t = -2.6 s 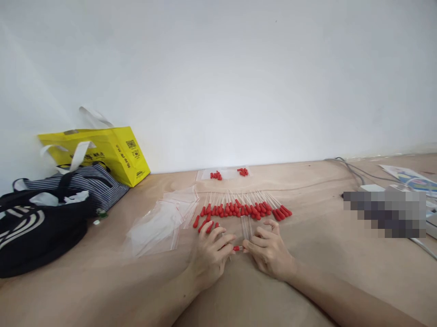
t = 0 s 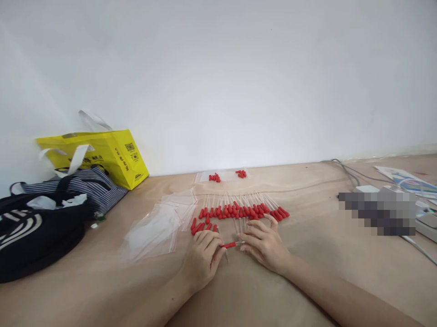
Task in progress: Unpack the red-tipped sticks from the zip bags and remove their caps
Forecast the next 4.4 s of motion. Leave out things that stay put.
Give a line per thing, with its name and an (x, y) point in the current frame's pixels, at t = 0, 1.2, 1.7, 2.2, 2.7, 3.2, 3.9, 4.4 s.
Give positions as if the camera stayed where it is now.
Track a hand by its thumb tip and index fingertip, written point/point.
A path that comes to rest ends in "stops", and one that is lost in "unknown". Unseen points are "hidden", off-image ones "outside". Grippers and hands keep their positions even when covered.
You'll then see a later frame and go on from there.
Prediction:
red rubber cap: (229, 245) (233, 252) (201, 222) (191, 225) hidden hidden hidden hidden
clear glass dropper tube: (240, 243) (241, 251) (249, 222) (230, 229) hidden hidden hidden hidden
red rubber cap: hidden (201, 214) (201, 214) (201, 214) (201, 214) (199, 211) (231, 250) (236, 252)
clear glass dropper tube: hidden hidden hidden hidden hidden (201, 201) (241, 247) (242, 251)
left hand: (223, 247)/(224, 250) (226, 250)/(235, 255) (199, 229)/(207, 219) (196, 225)/(196, 222) (198, 215)/(197, 216) (197, 211)/(194, 217) (228, 252)/(231, 250) (231, 251)/(238, 255)
right hand: (241, 244)/(237, 236) (247, 248)/(244, 251) (256, 237)/(243, 226) (237, 240)/(228, 239) (222, 242)/(228, 244) (233, 229)/(238, 235) (244, 245)/(239, 244) (248, 248)/(243, 252)

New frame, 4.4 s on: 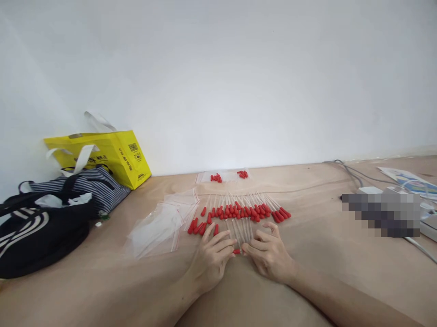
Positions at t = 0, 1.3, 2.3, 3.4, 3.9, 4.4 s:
red rubber cap: (237, 252) (214, 227) hidden hidden hidden hidden
clear glass dropper tube: (243, 251) (242, 231) hidden hidden hidden hidden
red rubber cap: (203, 212) (203, 212) (205, 210) (234, 244) (217, 236) (193, 219)
clear glass dropper tube: hidden hidden (208, 201) (241, 243) (256, 236) (238, 225)
left hand: (232, 251)/(239, 255) (211, 231)/(217, 228) (205, 210)/(202, 214) (233, 245)/(237, 244) (220, 240)/(225, 243) (195, 220)/(196, 215)
right hand: (249, 248)/(244, 252) (255, 238)/(245, 235) (245, 239)/(239, 235) (248, 242)/(240, 242) (259, 237)/(254, 239) (249, 234)/(235, 228)

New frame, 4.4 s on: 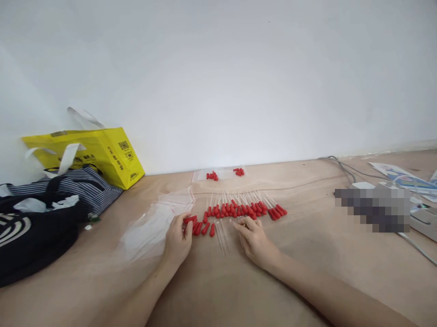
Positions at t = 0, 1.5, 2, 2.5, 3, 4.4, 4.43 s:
red rubber cap: (206, 217) (199, 212) (227, 242) (230, 245) (232, 252) (179, 236) (179, 236)
clear glass dropper tube: hidden (202, 201) (238, 239) (237, 244) (240, 251) (230, 227) (230, 228)
left hand: (191, 221)/(192, 216) (200, 212)/(196, 217) (225, 243)/(226, 245) (229, 246)/(233, 244) (227, 251)/(229, 255) (184, 233)/(186, 227) (184, 233)/(185, 229)
right hand: (246, 233)/(231, 227) (254, 236)/(247, 238) (241, 243)/(235, 237) (243, 243)/(238, 243) (246, 249)/(244, 253) (240, 235)/(228, 233) (240, 235)/(228, 235)

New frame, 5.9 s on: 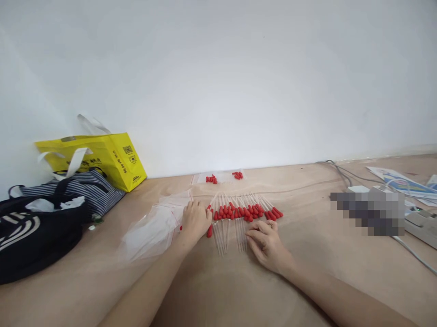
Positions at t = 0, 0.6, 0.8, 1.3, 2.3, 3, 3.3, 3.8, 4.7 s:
red rubber cap: (209, 209) (226, 245) (228, 248) (228, 252) (188, 231) hidden hidden hidden hidden
clear glass dropper tube: (212, 200) (235, 244) (235, 247) (235, 252) (231, 226) hidden hidden hidden hidden
red rubber cap: hidden (207, 214) (207, 214) (207, 214) (207, 214) (207, 214) (205, 213) (202, 211) (226, 241)
clear glass dropper tube: hidden hidden hidden hidden hidden hidden hidden (209, 207) (233, 241)
left hand: (206, 212)/(205, 215) (223, 248)/(225, 245) (227, 249)/(232, 245) (220, 249)/(225, 255) (194, 228)/(194, 228) (204, 213)/(202, 216) (210, 210)/(205, 213) (202, 214)/(202, 216) (224, 242)/(229, 242)
right hand: (253, 237)/(244, 237) (239, 243)/(232, 241) (239, 245)/(232, 245) (242, 247)/(240, 252) (239, 234)/(230, 234) (234, 240)/(231, 240) (236, 238)/(233, 240) (240, 238)/(232, 231) (240, 240)/(234, 240)

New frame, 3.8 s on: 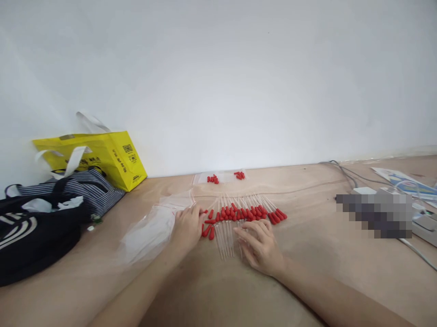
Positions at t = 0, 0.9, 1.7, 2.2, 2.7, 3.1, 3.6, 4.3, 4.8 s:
red rubber cap: (204, 213) (229, 244) (229, 249) (206, 237) (193, 244) (192, 242) stops
clear glass dropper tube: (211, 208) (236, 243) (237, 249) (248, 226) (238, 229) hidden hidden hidden hidden
red rubber cap: (210, 215) (210, 215) (210, 215) (210, 215) (210, 215) (210, 215) (205, 210) (228, 247) (231, 250)
clear glass dropper tube: hidden (215, 204) (215, 204) (215, 204) (215, 204) (215, 204) (208, 199) (238, 245) (237, 249)
left hand: (203, 215)/(203, 217) (227, 245)/(232, 245) (223, 250)/(227, 256) (202, 239)/(207, 233) (199, 241)/(201, 244) (205, 219)/(203, 221) (206, 211)/(203, 217) (227, 250)/(230, 246) (227, 250)/(232, 252)
right hand: (244, 241)/(235, 233) (244, 243)/(236, 243) (243, 247)/(240, 251) (258, 236)/(245, 227) (244, 234)/(233, 231) (235, 241)/(230, 239) (242, 240)/(238, 239) (241, 244)/(235, 244) (242, 248)/(238, 251)

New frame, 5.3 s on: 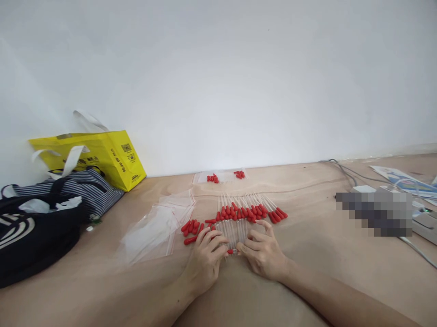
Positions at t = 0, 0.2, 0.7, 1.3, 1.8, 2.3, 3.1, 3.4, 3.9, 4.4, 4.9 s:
red rubber cap: (229, 252) (214, 242) (187, 226) (191, 230) hidden hidden hidden hidden hidden hidden hidden
clear glass dropper tube: (236, 251) (245, 240) (239, 228) (236, 243) hidden hidden hidden hidden hidden hidden hidden
red rubber cap: hidden hidden (218, 217) (218, 217) (218, 215) (209, 215) (228, 247) (229, 246) (207, 237) (200, 234) (195, 234)
clear glass dropper tube: hidden hidden hidden hidden (219, 203) (214, 203) (236, 244) (236, 245) (251, 236) (244, 225) (238, 229)
left hand: (223, 250)/(229, 255) (215, 244)/(220, 246) (193, 226)/(192, 221) (200, 227)/(197, 229) (218, 219)/(215, 218) (207, 219)/(207, 222) (230, 249)/(235, 243) (229, 246)/(232, 246) (212, 240)/(217, 243) (204, 232)/(209, 226) (201, 231)/(202, 229)
right hand: (243, 247)/(241, 251) (249, 240)/(245, 241) (250, 237)/(235, 229) (233, 256)/(233, 244) (241, 238)/(238, 237) (246, 232)/(240, 227) (245, 242)/(236, 242) (245, 244)/(235, 243) (256, 238)/(251, 240) (252, 233)/(241, 227) (240, 236)/(235, 239)

